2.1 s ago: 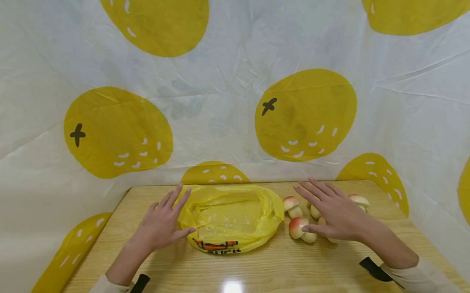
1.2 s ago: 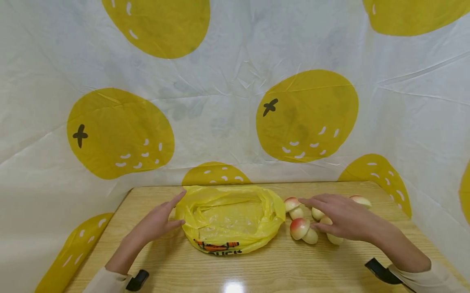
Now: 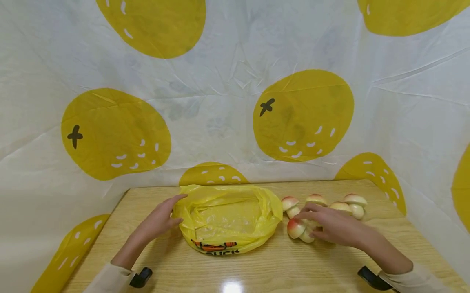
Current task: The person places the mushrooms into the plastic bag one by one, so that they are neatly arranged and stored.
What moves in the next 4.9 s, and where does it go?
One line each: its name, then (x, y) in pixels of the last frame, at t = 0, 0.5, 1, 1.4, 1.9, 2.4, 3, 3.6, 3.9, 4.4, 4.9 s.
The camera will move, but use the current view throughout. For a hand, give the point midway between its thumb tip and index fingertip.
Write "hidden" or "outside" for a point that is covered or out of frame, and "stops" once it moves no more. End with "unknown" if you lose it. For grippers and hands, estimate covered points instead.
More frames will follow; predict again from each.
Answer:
cream mushroom with red-topped cap: (299, 230) (299, 232) (297, 233) (296, 234) (296, 234) (292, 224) (289, 213) (282, 202) (278, 197) (270, 190) (257, 184)
right hand: (307, 228) (302, 232) (301, 231) (298, 232) (296, 233) (296, 222) (294, 211) (288, 200) (283, 195) (274, 188) (260, 181)

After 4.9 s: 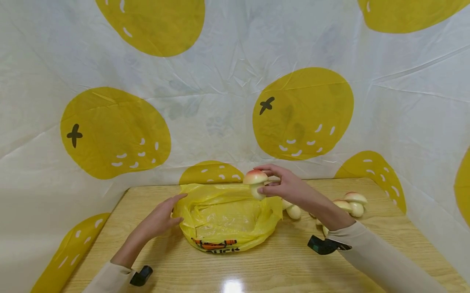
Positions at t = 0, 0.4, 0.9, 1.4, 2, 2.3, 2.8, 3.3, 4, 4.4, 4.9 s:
cream mushroom with red-topped cap: (256, 182) (246, 177) (234, 177) (221, 182) (212, 191) (210, 195) (207, 204) stops
right hand: (260, 180) (250, 175) (236, 175) (224, 181) (214, 190) (212, 193) (208, 202) (209, 203) (213, 201) stops

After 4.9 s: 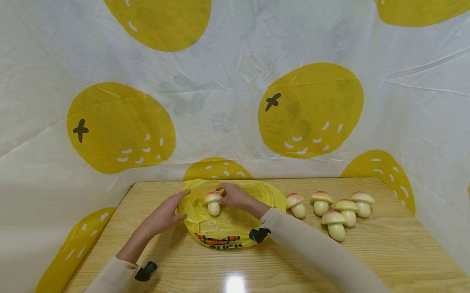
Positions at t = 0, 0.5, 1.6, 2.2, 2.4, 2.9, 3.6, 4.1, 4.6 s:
right hand: (221, 198) (227, 199) (255, 197) (279, 191) (285, 190) (293, 194) (299, 197) (297, 202) (295, 205)

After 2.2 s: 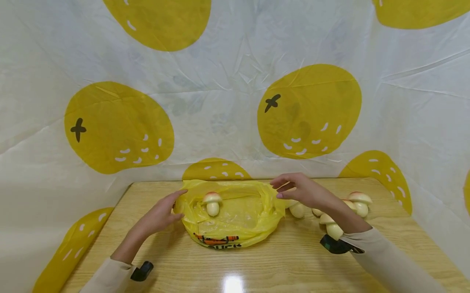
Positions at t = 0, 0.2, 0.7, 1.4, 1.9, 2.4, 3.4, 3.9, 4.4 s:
cream mushroom with red-topped cap: (295, 207) (295, 207) (295, 207) (295, 207) (295, 208) (294, 210) (294, 211) (293, 201) (290, 191)
right hand: (278, 191) (284, 191) (292, 194) (298, 198) (296, 203) (294, 206) (294, 208) (294, 197) (291, 187)

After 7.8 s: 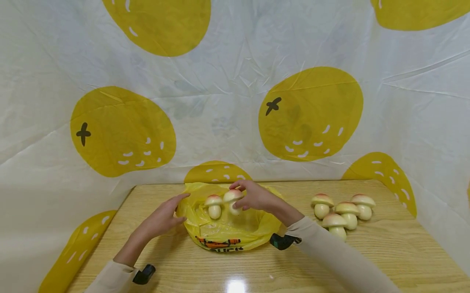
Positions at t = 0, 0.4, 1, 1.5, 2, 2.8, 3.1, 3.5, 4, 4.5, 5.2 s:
right hand: (235, 199) (235, 198) (236, 200) (236, 200) (237, 200) (242, 198) (247, 202) (257, 203) (278, 197) (302, 187) (324, 197)

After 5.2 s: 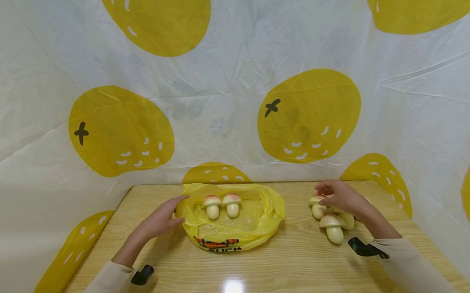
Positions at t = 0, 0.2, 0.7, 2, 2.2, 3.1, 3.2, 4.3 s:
cream mushroom with pink-topped cap: (319, 206) (319, 206) (313, 206) (308, 203) (306, 201) (296, 190) (294, 188) (267, 189)
right hand: (322, 198) (323, 201) (317, 201) (310, 200) (307, 198) (297, 186) (295, 185) (268, 186)

